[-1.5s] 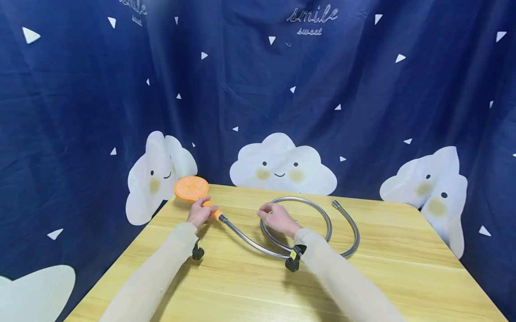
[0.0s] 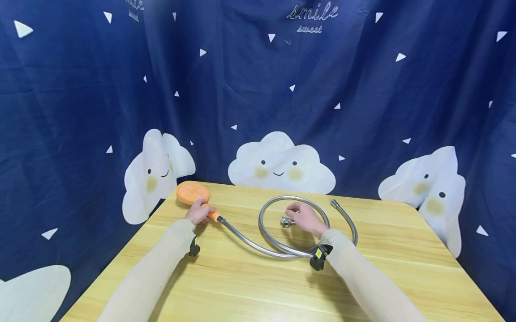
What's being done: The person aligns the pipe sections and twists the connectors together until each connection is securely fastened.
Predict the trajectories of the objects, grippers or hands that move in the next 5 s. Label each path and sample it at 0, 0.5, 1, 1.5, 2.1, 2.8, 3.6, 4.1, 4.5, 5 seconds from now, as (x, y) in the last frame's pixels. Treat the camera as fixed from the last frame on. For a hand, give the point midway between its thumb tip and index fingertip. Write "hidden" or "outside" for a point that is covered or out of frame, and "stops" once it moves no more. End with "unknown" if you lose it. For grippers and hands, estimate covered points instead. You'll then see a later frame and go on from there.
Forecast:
left hand: (210, 206) (210, 208) (209, 207) (218, 204) (237, 201) (259, 204) (273, 210) (279, 214) (284, 218) (286, 219)
right hand: (285, 212) (289, 212) (297, 210) (306, 210) (318, 206) (331, 206) (340, 209) (342, 210) stops

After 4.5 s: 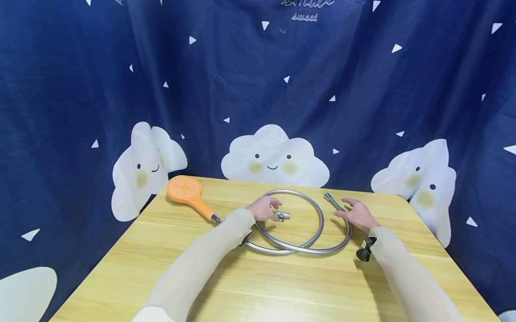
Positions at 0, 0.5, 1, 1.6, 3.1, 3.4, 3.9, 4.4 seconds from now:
right hand: (338, 206) (337, 206) (337, 206) (336, 210) (346, 218) stops

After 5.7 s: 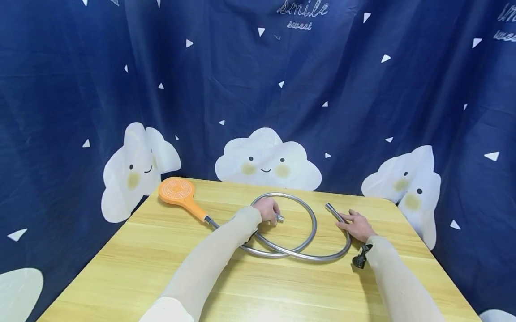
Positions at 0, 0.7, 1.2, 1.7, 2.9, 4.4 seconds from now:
right hand: (338, 220) (338, 220) (338, 217) (335, 211) (332, 211) (331, 206)

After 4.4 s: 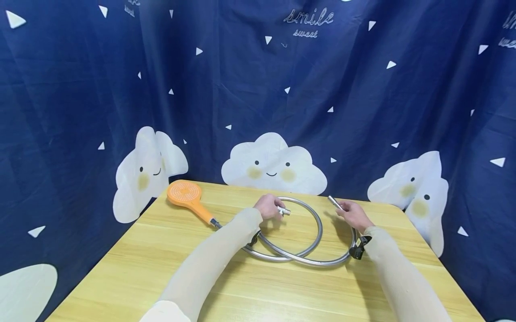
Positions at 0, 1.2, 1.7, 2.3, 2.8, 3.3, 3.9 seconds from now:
small chrome valve connector: (284, 211) (284, 207) (285, 204) (286, 201) stops
left hand: (283, 216) (284, 211) (285, 209) (286, 206) stops
right hand: (336, 209) (322, 205) (316, 205) (309, 205) (305, 206) stops

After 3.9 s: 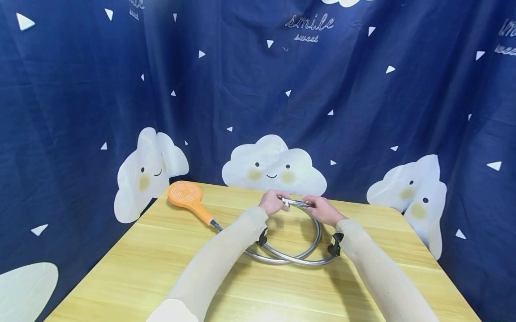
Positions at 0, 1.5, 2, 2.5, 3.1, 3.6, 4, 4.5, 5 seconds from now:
flexible metal shower hose: (293, 260) (289, 268) stops

